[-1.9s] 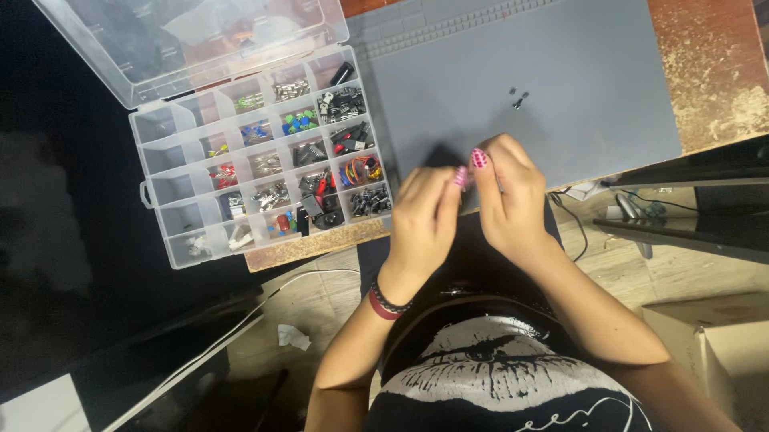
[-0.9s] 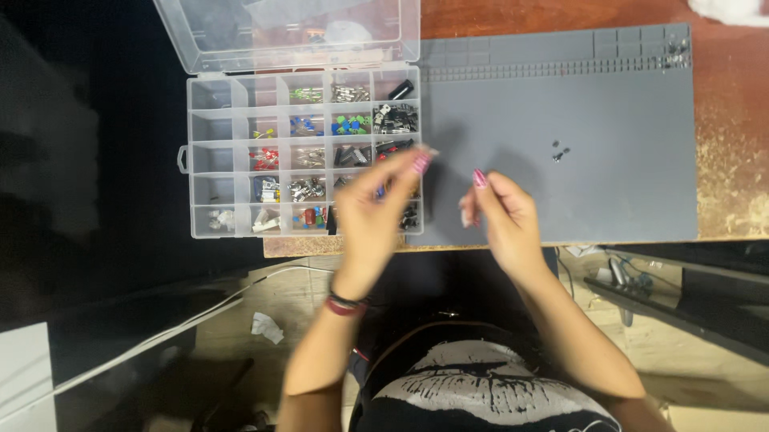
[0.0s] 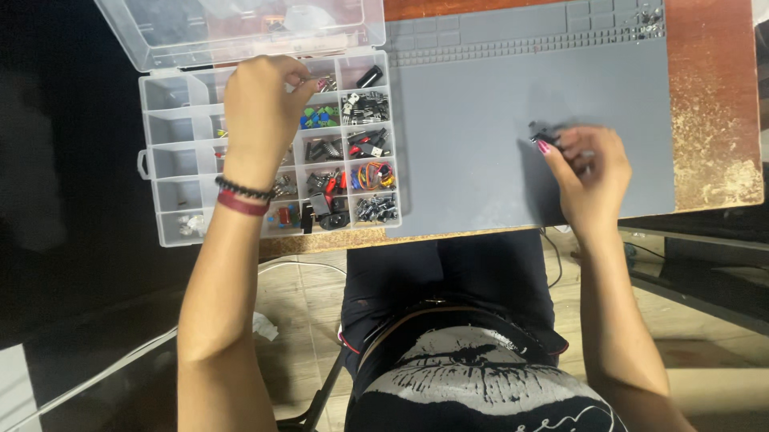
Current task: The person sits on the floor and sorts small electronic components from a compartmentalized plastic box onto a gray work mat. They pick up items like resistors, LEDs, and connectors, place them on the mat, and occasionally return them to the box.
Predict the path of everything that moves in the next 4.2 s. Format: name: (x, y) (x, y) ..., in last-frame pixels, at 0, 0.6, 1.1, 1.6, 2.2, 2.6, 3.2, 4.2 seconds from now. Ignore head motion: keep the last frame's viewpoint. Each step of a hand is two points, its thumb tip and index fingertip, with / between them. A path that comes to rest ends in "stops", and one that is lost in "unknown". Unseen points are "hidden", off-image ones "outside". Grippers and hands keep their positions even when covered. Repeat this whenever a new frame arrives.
tiny black rectangular component: (544, 132) (544, 132) (544, 132) (544, 132) (544, 132) (544, 132) (545, 129) (483, 176)
left hand: (319, 83)/(309, 82) (330, 153)/(330, 142) (471, 215)/(473, 193) (451, 224)/(451, 215) (320, 177)/(320, 169) (330, 176)/(329, 173) (457, 212)/(460, 205) (473, 178)/(473, 169)
right hand: (547, 147)/(562, 141) (539, 134)/(545, 134) (479, 196)/(471, 209) (466, 199)/(459, 239) (547, 160)/(522, 195) (567, 151)/(581, 152) (550, 132)/(553, 130) (496, 181)/(488, 183)

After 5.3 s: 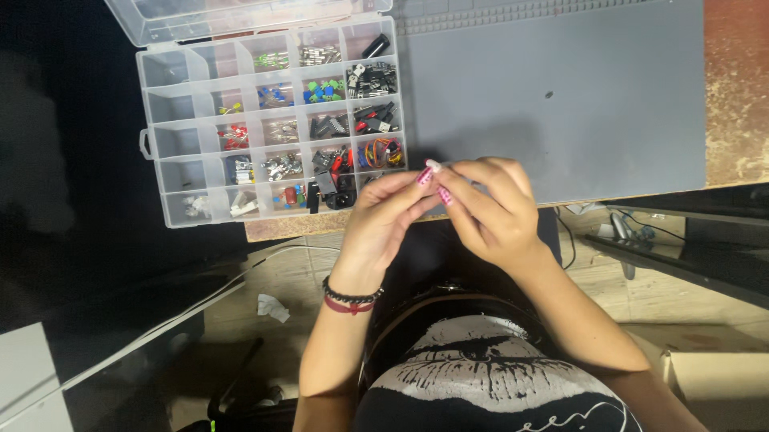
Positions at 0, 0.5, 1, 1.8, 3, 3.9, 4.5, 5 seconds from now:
tiny black square component: (549, 95) (549, 95) (549, 95) (525, 112) (485, 161) hidden hidden hidden
left hand: (426, 178)/(433, 170) (312, 156)/(317, 149) (322, 160)/(329, 148) (438, 150)/(447, 122) (428, 152)/(446, 155) (464, 168)/(471, 197) (450, 173)/(454, 145) (420, 165)/(420, 155)
right hand: (442, 189)/(437, 174) (541, 118)/(535, 115) (561, 105)/(566, 87) (526, 114)/(528, 122) (484, 164)/(490, 161) (480, 167)/(480, 163) (464, 157)/(448, 178) (434, 153)/(426, 181)

